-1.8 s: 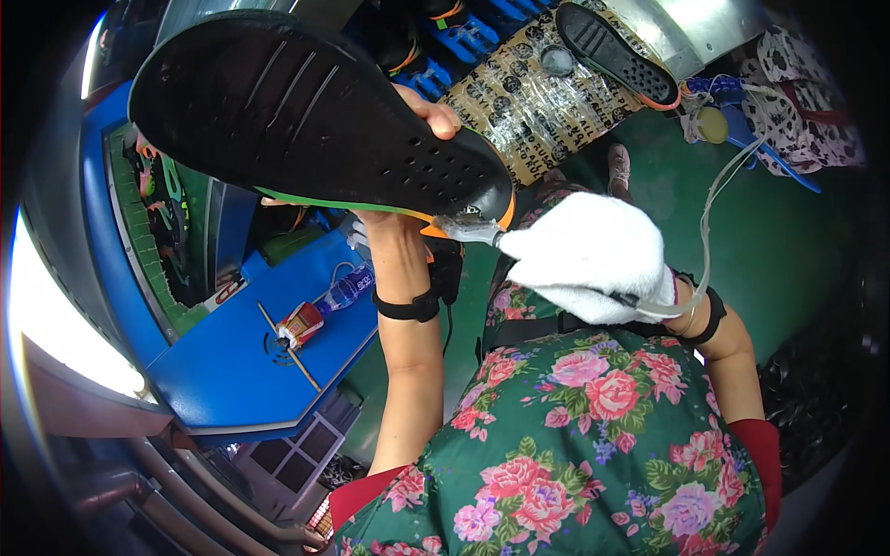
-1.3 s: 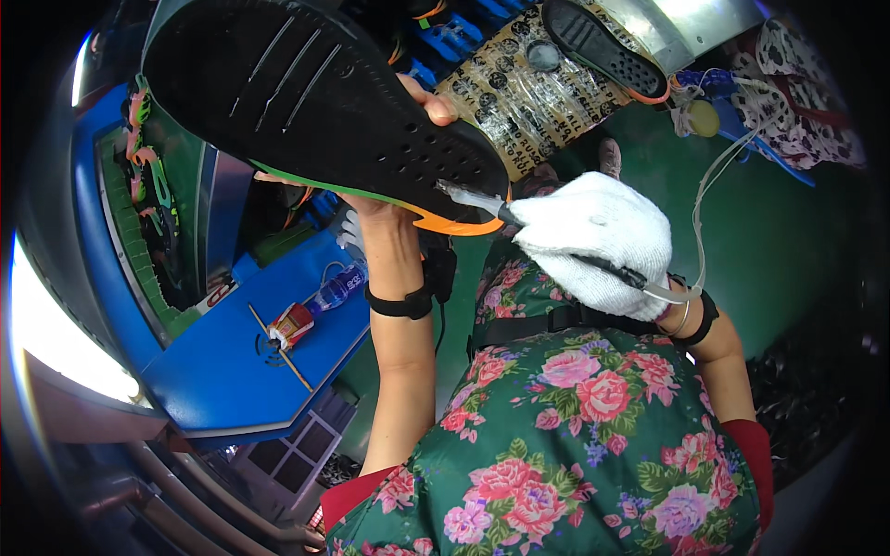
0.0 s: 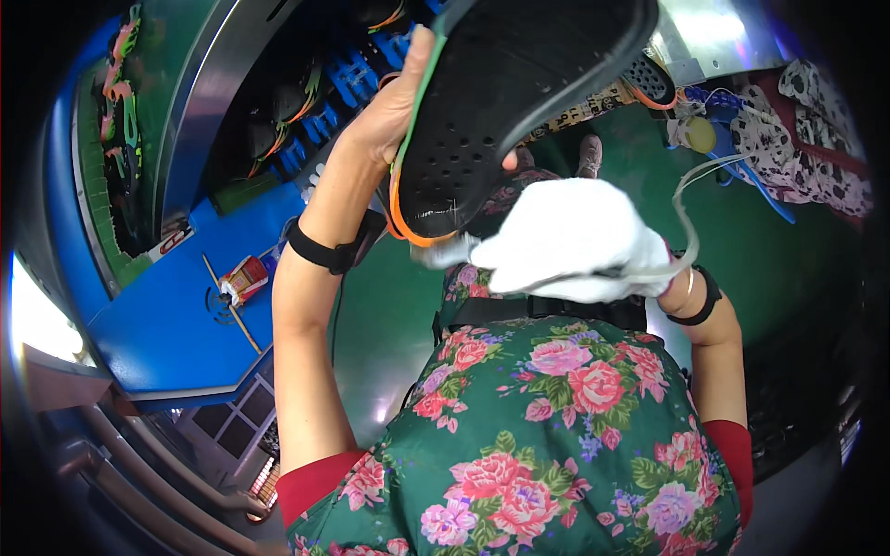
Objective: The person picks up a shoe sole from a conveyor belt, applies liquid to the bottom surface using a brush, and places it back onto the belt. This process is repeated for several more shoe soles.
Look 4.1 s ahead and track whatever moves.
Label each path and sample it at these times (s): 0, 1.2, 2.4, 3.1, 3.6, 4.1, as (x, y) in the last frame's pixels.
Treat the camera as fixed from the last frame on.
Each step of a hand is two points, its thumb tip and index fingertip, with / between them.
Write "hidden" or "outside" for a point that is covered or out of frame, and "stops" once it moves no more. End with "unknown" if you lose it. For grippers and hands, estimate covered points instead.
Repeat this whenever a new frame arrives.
glue brush with feed tube: (487, 253) (638, 97) (637, 66) (624, 63) (607, 51) (516, 121)
black shoe sole with orange heel: (498, 95) (549, 123) (594, 74) (585, 60) (564, 50) (479, 113)
left hand: (375, 31)/(475, 47) (466, 23)/(578, 68) (440, 71)/(509, 47) (421, 102)/(528, 80) (237, 18)/(211, 23) (459, 94)/(514, 94)
right hand: (518, 283)/(494, 275) (643, 109)/(637, 78) (653, 99)/(639, 54) (634, 92)/(629, 50) (627, 85)/(611, 36) (538, 147)/(507, 95)

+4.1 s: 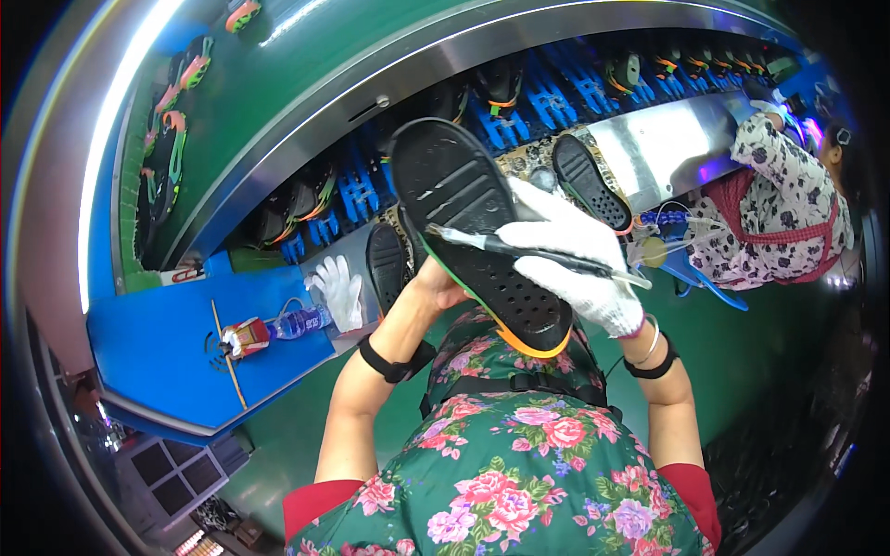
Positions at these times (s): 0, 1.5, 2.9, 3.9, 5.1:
glue brush with feed tube: (515, 249) (504, 202) (488, 296) (484, 321) (531, 222)
black shoe sole with orange heel: (480, 236) (485, 222) (416, 182) (463, 186) (277, 224)
left hand: (468, 220)/(507, 224) (438, 230)/(505, 214) (368, 192)/(462, 140) (395, 165)/(488, 170) (216, 280)/(305, 205)
right hand: (526, 266)/(511, 231) (529, 257)/(506, 221) (495, 326)/(479, 316) (502, 345)/(475, 343) (546, 239)/(542, 216)

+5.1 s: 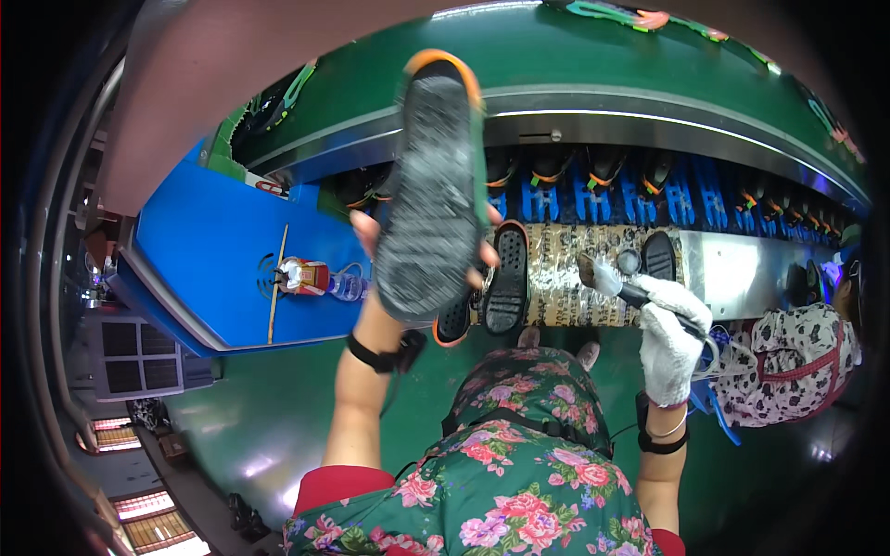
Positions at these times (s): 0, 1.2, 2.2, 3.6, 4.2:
glue brush with feed tube: (637, 295) (577, 296) (649, 273) (607, 306) (602, 320)
black shoe sole with orange heel: (453, 313) (459, 283) (583, 295) (570, 263) (565, 239)
left hand: (338, 208)/(470, 189) (440, 282)/(473, 269) (528, 266)/(588, 263) (507, 232)/(596, 254) (492, 211)/(606, 251)
right hand: (642, 313)/(647, 294) (589, 301)/(580, 277) (618, 327)/(620, 296) (605, 348)/(606, 321) (589, 356)/(595, 334)

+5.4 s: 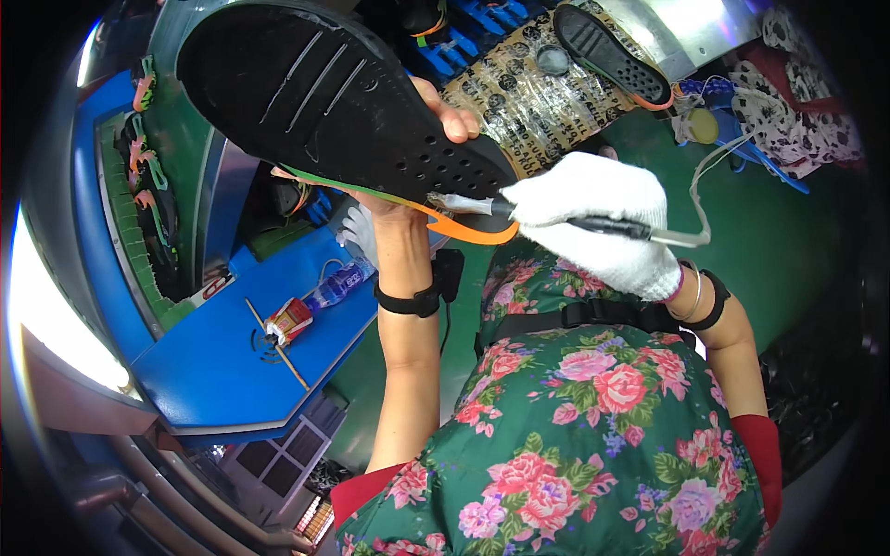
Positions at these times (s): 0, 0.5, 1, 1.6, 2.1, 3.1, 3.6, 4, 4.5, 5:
glue brush with feed tube: (517, 211) (515, 222) (520, 223) (528, 231) (524, 229) (547, 134) (544, 170) (507, 86) (497, 114) (500, 128)
black shoe sole with orange heel: (355, 122) (348, 113) (369, 107) (381, 96) (424, 107) (480, 138) (480, 137) (494, 132) (490, 133) (430, 111)
left hand: (290, 167)/(408, 96) (276, 168)/(408, 81) (281, 168)/(412, 63) (286, 161)/(414, 51) (294, 126)/(434, 40) (444, 123)/(495, 117) (381, 179)/(461, 130) (434, 160)/(507, 113) (437, 157)/(509, 118) (375, 142)/(464, 64)
right hand: (530, 231)/(521, 212) (528, 246)/(515, 227) (535, 252)/(527, 239) (543, 250)/(535, 230) (538, 260)/(523, 237) (564, 151)/(549, 129) (558, 200)/(545, 183) (552, 156)/(517, 121) (520, 179)/(472, 150) (526, 168)/(521, 146)

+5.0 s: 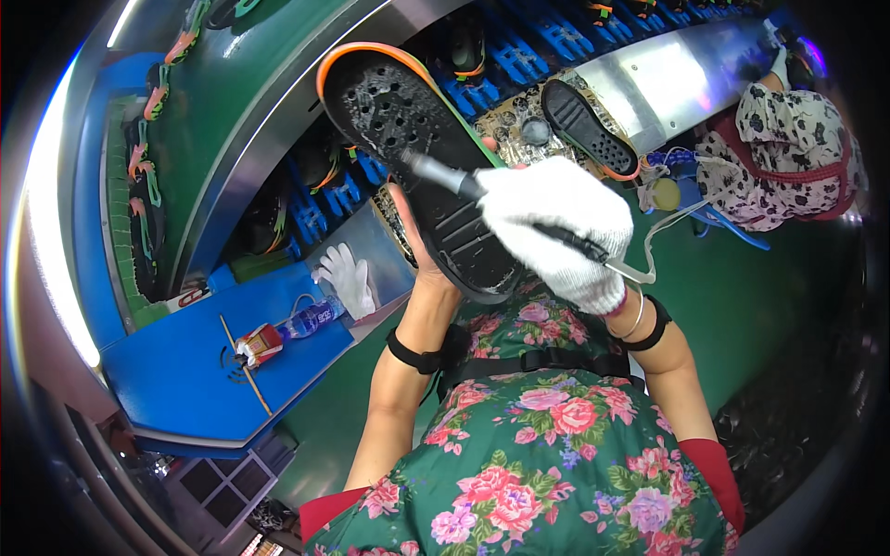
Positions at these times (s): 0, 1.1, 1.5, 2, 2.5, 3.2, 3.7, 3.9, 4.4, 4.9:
glue brush with feed tube: (484, 192) (477, 267) (485, 283) (482, 279) (474, 325) (499, 282) (508, 235) (561, 202) (529, 204) (576, 195)
black shoe sole with orange heel: (424, 170) (393, 156) (388, 156) (415, 141) (447, 162) (472, 151) (455, 182) (324, 208) hidden hidden
left hand: (371, 189)/(459, 132) (342, 182)/(419, 100) (335, 182)/(417, 101) (337, 174)/(444, 110) (359, 160)/(470, 137) (406, 162)/(474, 150) (405, 198)/(466, 175) (268, 294)/(358, 189) (188, 131)/(224, 94) (263, 3)/(268, 11)
right hand: (500, 226)/(499, 208) (487, 294)/(469, 284) (499, 301)/(489, 284) (493, 305)/(477, 293) (492, 348)/(470, 339) (512, 291)/(509, 277) (514, 259)/(500, 245) (577, 215)/(574, 194) (537, 205)/(524, 188) (581, 194)/(571, 178)

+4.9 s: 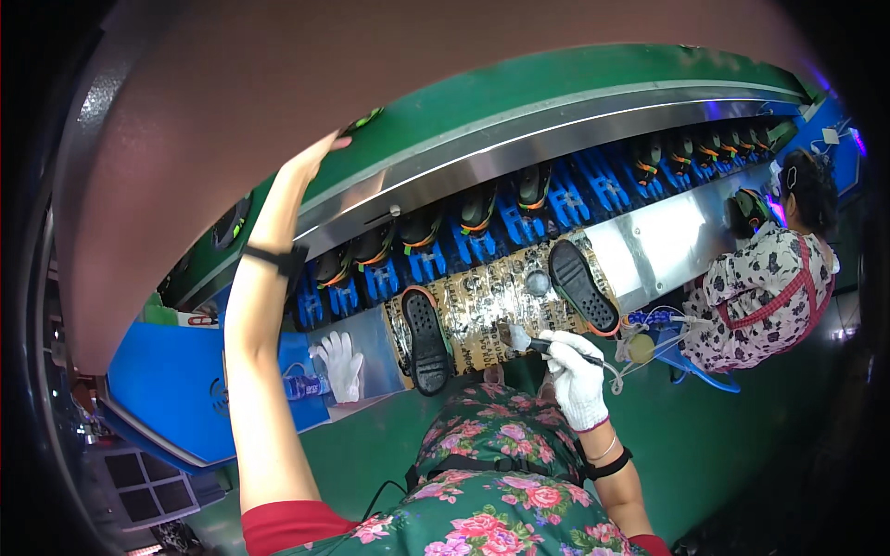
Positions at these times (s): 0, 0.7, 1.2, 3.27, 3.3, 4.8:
glue brush with feed tube: (553, 349) (468, 330) (483, 290) (471, 379) (470, 382) (493, 385)
black shoe sole with orange heel: (427, 339) (439, 306) (471, 334) (427, 291) (424, 292) (389, 271)
left hand: (352, 100)/(352, 107) (423, 349)/(453, 329) (404, 336)/(468, 306) (379, 311)/(477, 315) (381, 310)/(477, 314) (394, 295)/(462, 293)
right hand: (558, 349)/(552, 334) (485, 346)/(478, 315) (486, 340)/(476, 325) (471, 404)/(461, 390) (469, 409)/(459, 396) (498, 402)/(498, 390)

